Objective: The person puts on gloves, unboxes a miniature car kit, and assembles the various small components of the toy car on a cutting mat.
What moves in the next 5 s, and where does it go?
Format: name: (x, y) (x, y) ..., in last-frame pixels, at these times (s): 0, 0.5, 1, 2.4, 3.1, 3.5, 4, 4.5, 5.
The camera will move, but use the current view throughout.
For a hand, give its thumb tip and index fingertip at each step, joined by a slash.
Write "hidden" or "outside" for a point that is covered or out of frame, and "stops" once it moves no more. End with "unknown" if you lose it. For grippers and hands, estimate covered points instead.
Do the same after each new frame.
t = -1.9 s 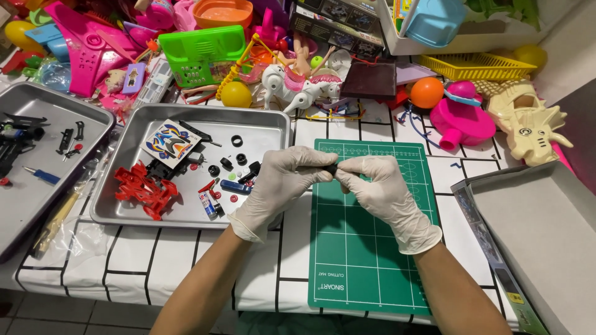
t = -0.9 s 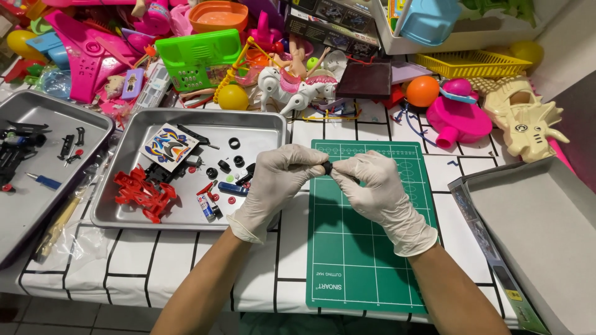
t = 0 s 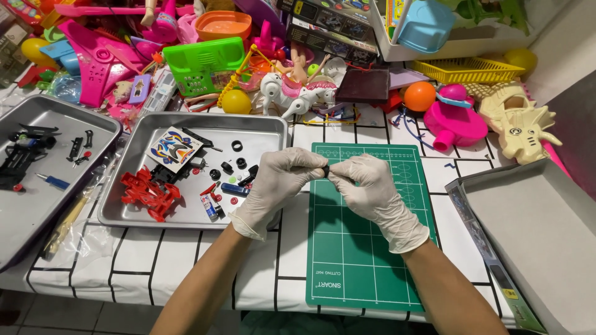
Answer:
left hand: (328, 171)/(328, 161) (334, 172)/(333, 155) (335, 179)/(334, 154) (332, 176)/(329, 155) (331, 180)/(331, 155) (335, 175)/(334, 158) (335, 180)/(334, 165) (333, 177)/(332, 160) (327, 163)/(330, 148)
right hand: (333, 171)/(325, 176) (333, 169)/(330, 179) (332, 178)/(332, 188) (325, 176)/(322, 181) (325, 176)/(329, 192) (331, 176)/(333, 189) (326, 179)/(331, 193) (329, 175)/(328, 187) (332, 170)/(327, 181)

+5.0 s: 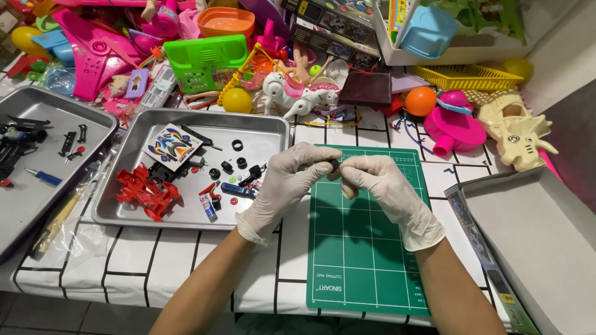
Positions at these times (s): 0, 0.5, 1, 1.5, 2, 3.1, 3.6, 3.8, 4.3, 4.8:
small black wheel with tire: (334, 165) (337, 177) (333, 163) stops
left hand: (333, 165)/(337, 151) (337, 179)/(338, 160) (335, 160)/(338, 151) (340, 169)/(345, 152) (338, 168)/(339, 155) (329, 160)/(330, 153) (334, 169)/(334, 158) (333, 165)/(333, 155) (333, 161)/(335, 153) (336, 161)/(334, 160)

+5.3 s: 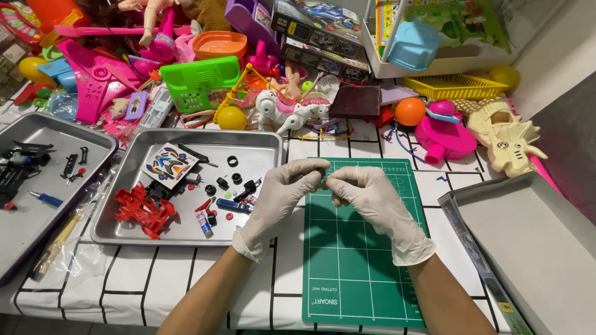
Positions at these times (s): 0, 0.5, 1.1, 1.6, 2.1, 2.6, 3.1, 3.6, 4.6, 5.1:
small black wheel with tire: (323, 176) (323, 180) (323, 174) (326, 180) (328, 187) (325, 182) (326, 180) (325, 175) (326, 176) (329, 179)
left hand: (323, 174)/(327, 162) (324, 176)/(326, 169) (323, 171)/(329, 157) (326, 181)/(329, 163) (327, 183)/(332, 170) (323, 177)/(329, 166) (332, 186)/(334, 164) stops
right hand: (325, 180)/(322, 191) (327, 186)/(319, 191) (330, 178)/(320, 185) (329, 187)/(326, 189) (331, 180)/(327, 175) (327, 182)/(327, 176) (331, 182)/(331, 181) (330, 181)/(329, 175) (330, 183)/(327, 182) (333, 182)/(328, 187)

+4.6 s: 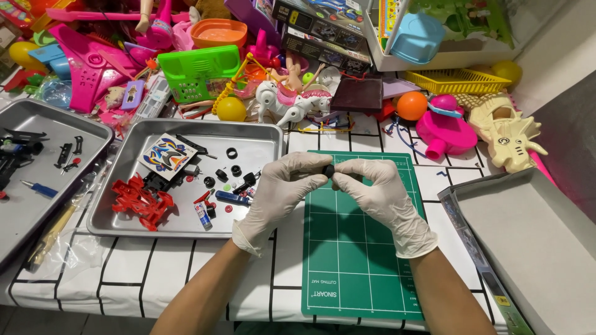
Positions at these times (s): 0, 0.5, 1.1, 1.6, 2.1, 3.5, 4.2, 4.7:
left hand: (331, 179)/(329, 157) (333, 179)/(331, 161) (331, 177)/(330, 160) (333, 179)/(330, 159) (333, 181)/(331, 163) stops

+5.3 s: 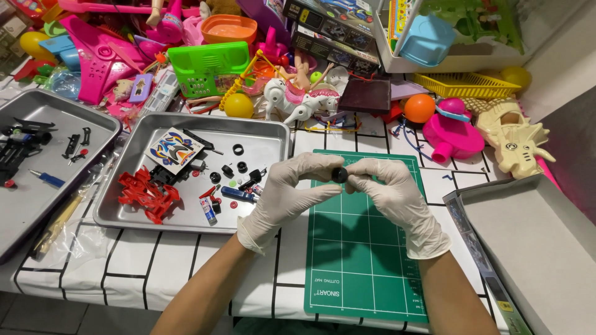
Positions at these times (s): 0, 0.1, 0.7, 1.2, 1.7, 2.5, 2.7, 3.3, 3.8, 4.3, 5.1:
small black wheel with tire: (339, 175) (341, 177) (344, 182) (335, 176) (374, 155) (391, 175) stops
colorful sticker sheet: (174, 150) (174, 150) (174, 150) (174, 150) (174, 150) (170, 154) (170, 153) (164, 124) (167, 135) (171, 141) (177, 151)
black toy car chassis: (178, 163) (178, 163) (178, 163) (178, 163) (178, 163) (178, 163) (178, 163) (178, 163) (182, 154) (195, 146) (151, 130)
red toy car body shell: (149, 194) (149, 194) (149, 194) (149, 194) (149, 194) (149, 194) (149, 194) (149, 194) (149, 194) (177, 194) (176, 193)
left hand: (343, 188)/(341, 162) (346, 190)/(343, 162) (342, 182)/(344, 163) (336, 176)/(338, 160) (270, 127)/(272, 110) (154, 172)/(152, 154) (176, 171)/(163, 142) (159, 140)/(177, 121) (184, 167)/(168, 152) (203, 163)/(188, 138) (159, 138)/(146, 124)
right hand: (346, 176)/(338, 177) (345, 174)/(339, 174) (342, 174)/(339, 172) (342, 174)/(339, 169) (383, 156)/(382, 148) (389, 170)/(393, 158) (393, 159)/(404, 135) (395, 146)/(404, 125) (393, 144)/(400, 125) (392, 144)/(399, 125) (387, 146)/(393, 127)

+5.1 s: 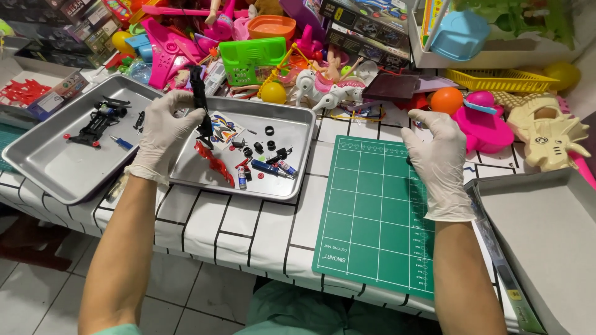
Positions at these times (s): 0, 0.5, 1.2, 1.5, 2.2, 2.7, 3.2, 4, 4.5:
black toy car chassis: (200, 105) (311, 125) (364, 172) (370, 165) (363, 182) (343, 158) (342, 158) (331, 151) (185, 99)
left hand: (206, 112)/(196, 100) (303, 147)/(306, 118) (353, 164)/(365, 158) (350, 159)/(363, 145) (360, 164)/(376, 168) (344, 143)/(356, 144) (340, 142)/(354, 144) (327, 130)/(332, 144) (171, 94)/(185, 77)
right hand: (404, 131)/(410, 112) (395, 124)/(385, 119) (385, 148)/(379, 130) (391, 141)/(386, 124) (367, 147)/(360, 135) (350, 165)/(349, 146) (345, 158)/(345, 151) (354, 146)/(356, 138) (293, 140)/(283, 134)

